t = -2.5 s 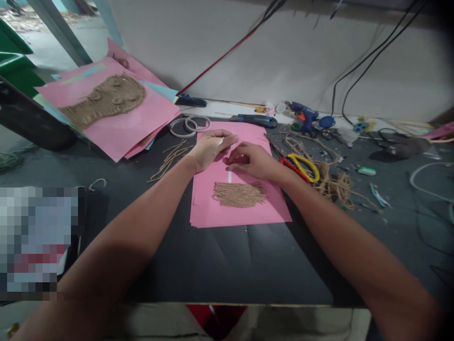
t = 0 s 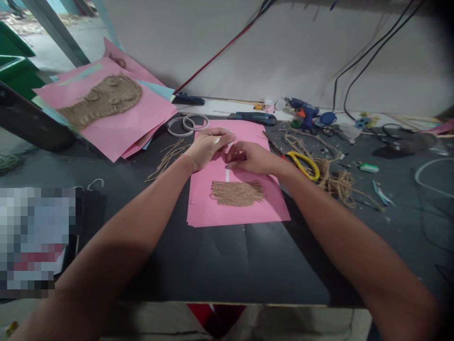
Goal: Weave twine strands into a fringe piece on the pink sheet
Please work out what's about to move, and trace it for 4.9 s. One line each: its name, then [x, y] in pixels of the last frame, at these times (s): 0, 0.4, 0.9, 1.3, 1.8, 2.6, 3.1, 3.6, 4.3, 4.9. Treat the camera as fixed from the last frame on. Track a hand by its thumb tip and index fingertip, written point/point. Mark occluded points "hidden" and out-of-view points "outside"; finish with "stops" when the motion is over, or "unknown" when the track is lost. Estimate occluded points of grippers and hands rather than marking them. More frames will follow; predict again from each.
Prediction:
white tape backing strip: [228, 174] [227, 173] [227, 174] [227, 170] [245, 179] [338, 182] [332, 187] stops
short jute twine strand: hidden hidden hidden hidden hidden [203, 147] [203, 149] [232, 155] [236, 158] [236, 174]
left hand: [238, 135]/[230, 144] [238, 135]/[229, 144] [238, 135]/[230, 143] [238, 136]/[230, 143] [238, 135]/[230, 144] [203, 136]/[201, 135] [184, 156]/[188, 154] [202, 158]/[205, 158] [218, 165]/[228, 162] [219, 174]/[226, 176]
right hand: [229, 167]/[229, 163] [233, 164]/[230, 165] [235, 167]/[237, 166] [241, 166]/[241, 164] [249, 168]/[247, 168] [332, 169]/[331, 171] [333, 164]/[337, 160] [270, 163]/[266, 151] [244, 154]/[244, 159] [247, 172]/[246, 173]

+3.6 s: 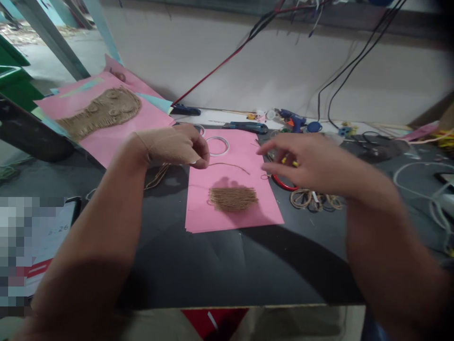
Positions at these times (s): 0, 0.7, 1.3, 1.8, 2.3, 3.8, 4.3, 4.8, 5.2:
short jute twine strand: [227, 164] [231, 167] [231, 181] [230, 183] [231, 186] stops
left hand: [200, 167]/[202, 167] [215, 173]/[223, 170] [216, 181]/[223, 183] [215, 184]/[220, 184] [214, 185]/[219, 187] [215, 186]/[220, 189] [215, 187]/[220, 189] [215, 187]/[220, 190] [220, 185]/[217, 184]
right hand: [262, 171]/[258, 160] [238, 163]/[238, 167] [242, 179]/[240, 180] [242, 185]/[243, 185] [244, 185]/[243, 185] [253, 190]/[243, 188] stops

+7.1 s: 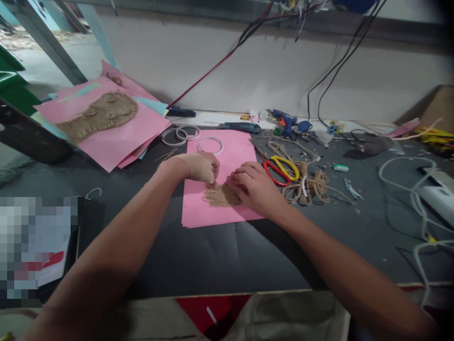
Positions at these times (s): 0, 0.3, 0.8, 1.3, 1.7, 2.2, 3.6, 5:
short jute twine strand: hidden hidden hidden [170, 154] [175, 147] [184, 143] [225, 172] [226, 169]
left hand: [212, 186]/[212, 181] [212, 185]/[216, 183] [215, 188]/[214, 187] [168, 160]/[167, 159] [166, 154]/[167, 155] [176, 154]/[178, 152] [207, 179]/[214, 174] [190, 164]/[194, 159]
right hand: [230, 186]/[228, 184] [234, 185]/[229, 185] [234, 184]/[229, 182] [236, 180]/[231, 179] [237, 180]/[232, 179] [236, 181]/[230, 181] [241, 176]/[241, 176] [244, 174]/[244, 175]

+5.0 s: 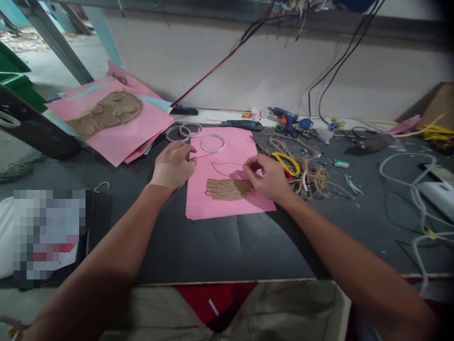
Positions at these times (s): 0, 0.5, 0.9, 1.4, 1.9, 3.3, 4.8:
short jute twine strand: [228, 164] [226, 170] [226, 174] [226, 177] stops
left hand: [194, 159]/[197, 155] [209, 172]/[211, 174] [211, 175]/[209, 177] [208, 177]/[210, 179] [206, 175]/[208, 178] [206, 178]/[210, 181] [221, 184]/[223, 182]
right hand: [246, 168]/[246, 169] [244, 170]/[246, 171] [245, 175]/[242, 174] [246, 176]/[240, 176] [247, 177]/[241, 178] [250, 179]/[239, 180] [238, 188]/[230, 182]

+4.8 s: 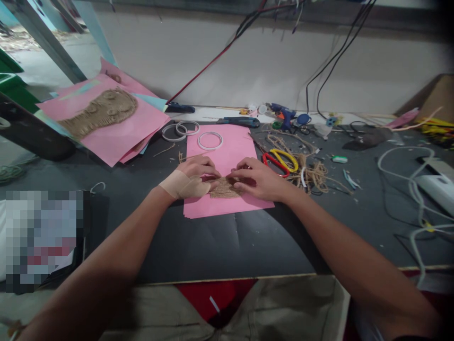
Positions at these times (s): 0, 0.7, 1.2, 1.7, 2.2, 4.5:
left hand: [218, 182]/[220, 180] [217, 180]/[220, 178] [217, 182]/[222, 179] [216, 183]/[218, 181] [211, 178]/[209, 178] [207, 169]/[206, 168]
right hand: [235, 186]/[227, 180] [237, 182]/[231, 178] [236, 187]/[231, 180] [236, 187]/[234, 179] [240, 177]/[238, 177] unknown

